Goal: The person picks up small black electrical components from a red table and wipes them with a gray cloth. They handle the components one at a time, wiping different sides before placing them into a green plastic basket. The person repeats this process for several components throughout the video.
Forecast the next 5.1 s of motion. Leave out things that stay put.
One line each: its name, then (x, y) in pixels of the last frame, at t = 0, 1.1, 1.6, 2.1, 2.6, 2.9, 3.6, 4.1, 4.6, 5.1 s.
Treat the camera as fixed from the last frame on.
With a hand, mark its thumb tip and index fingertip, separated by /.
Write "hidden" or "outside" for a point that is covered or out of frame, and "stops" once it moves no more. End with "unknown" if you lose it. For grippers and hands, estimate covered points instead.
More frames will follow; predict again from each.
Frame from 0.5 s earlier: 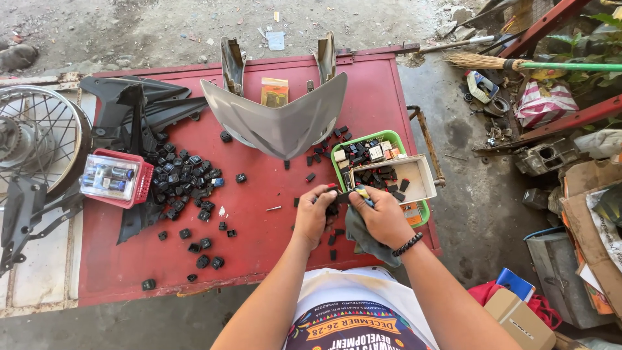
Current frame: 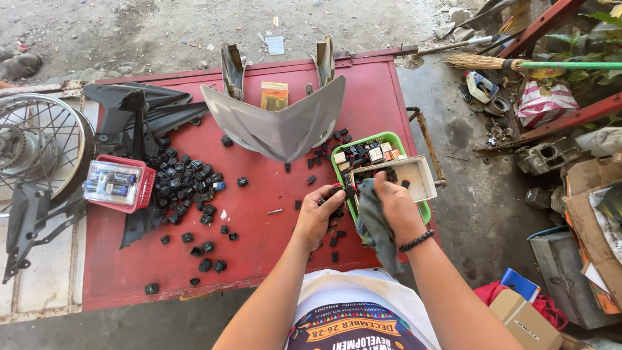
gray cloth: (374, 226) (372, 232) (378, 233) (389, 229) (392, 226) (380, 234) (401, 227) (365, 235) (367, 235) (376, 229)
small black and red electrical component: (336, 196) (347, 199) (346, 204) (347, 202) (352, 208) (351, 215) (339, 216) (336, 210) (336, 203) (346, 209)
left hand: (340, 192)/(343, 197) (350, 200)/(352, 204) (355, 208)/(354, 211) (354, 200)/(356, 204) (364, 217)/(363, 213) (361, 222)/(364, 219) (345, 200)/(349, 202) (340, 196)/(348, 194) (346, 199)/(350, 195) (361, 209)/(363, 206)
right hand: (378, 177)/(362, 195) (380, 181)/(372, 201) (362, 204)/(365, 203) (378, 191)/(382, 196) (381, 185)/(377, 192) (360, 202)/(363, 208) (387, 191)/(392, 190) (352, 212)/(354, 206) (353, 209)/(354, 206) (368, 193)/(363, 192)

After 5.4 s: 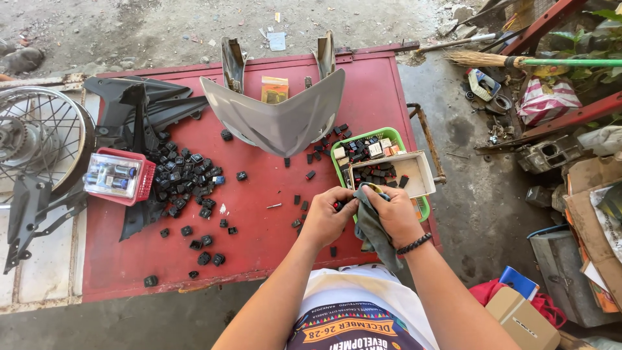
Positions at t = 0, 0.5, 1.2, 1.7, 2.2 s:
gray cloth: (373, 226) (391, 221) (369, 228) (371, 228) (366, 226)
left hand: (359, 201)/(362, 200) (348, 193)/(345, 206) (338, 185)/(347, 206) (352, 205)/(352, 203) (352, 205)/(356, 193)
right hand: (363, 190)/(360, 195) (377, 190)/(381, 191) (355, 198)/(356, 195) (352, 191)/(353, 201) (375, 173)/(361, 198)

